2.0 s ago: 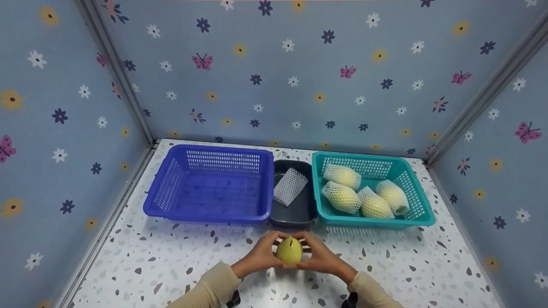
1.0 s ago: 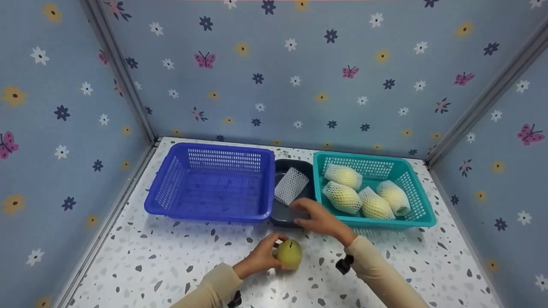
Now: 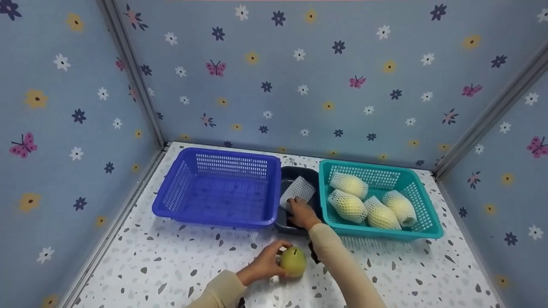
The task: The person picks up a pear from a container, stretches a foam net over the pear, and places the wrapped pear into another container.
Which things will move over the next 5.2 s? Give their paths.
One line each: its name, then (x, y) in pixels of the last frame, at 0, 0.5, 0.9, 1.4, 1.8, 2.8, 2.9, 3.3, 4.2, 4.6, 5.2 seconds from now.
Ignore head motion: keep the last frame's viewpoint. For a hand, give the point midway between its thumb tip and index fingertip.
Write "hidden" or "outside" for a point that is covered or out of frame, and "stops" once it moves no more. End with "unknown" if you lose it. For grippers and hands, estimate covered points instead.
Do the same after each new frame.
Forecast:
white foam net sleeve: (297, 193) (297, 197) (296, 194) (302, 193) (311, 204) (302, 223) (302, 223) (299, 231) (296, 244) (296, 253) (295, 261)
left hand: (284, 256) (284, 256) (283, 256) (284, 256) (286, 254) (278, 211) (279, 211) (289, 215) (281, 226) (279, 235) (276, 243)
right hand: (282, 205) (289, 202) (297, 191) (308, 183) (320, 194) (316, 213) (317, 212) (298, 219) (301, 229) (300, 237) (300, 245)

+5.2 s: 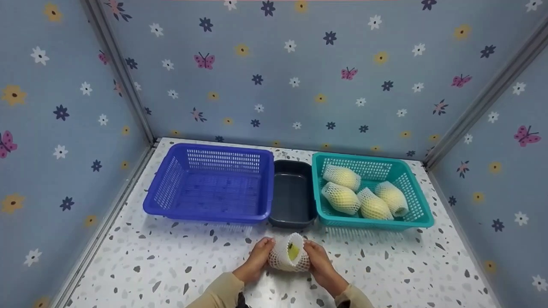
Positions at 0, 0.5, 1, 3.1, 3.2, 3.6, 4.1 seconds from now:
green pear: (290, 256) (290, 256) (289, 259) (289, 238) (289, 235) (296, 226) (336, 185)
white foam net sleeve: (289, 254) (289, 257) (289, 257) (289, 236) (289, 233) (296, 223) (336, 182)
right hand: (295, 238) (295, 241) (295, 242) (284, 234) (284, 232) (289, 220) (330, 184)

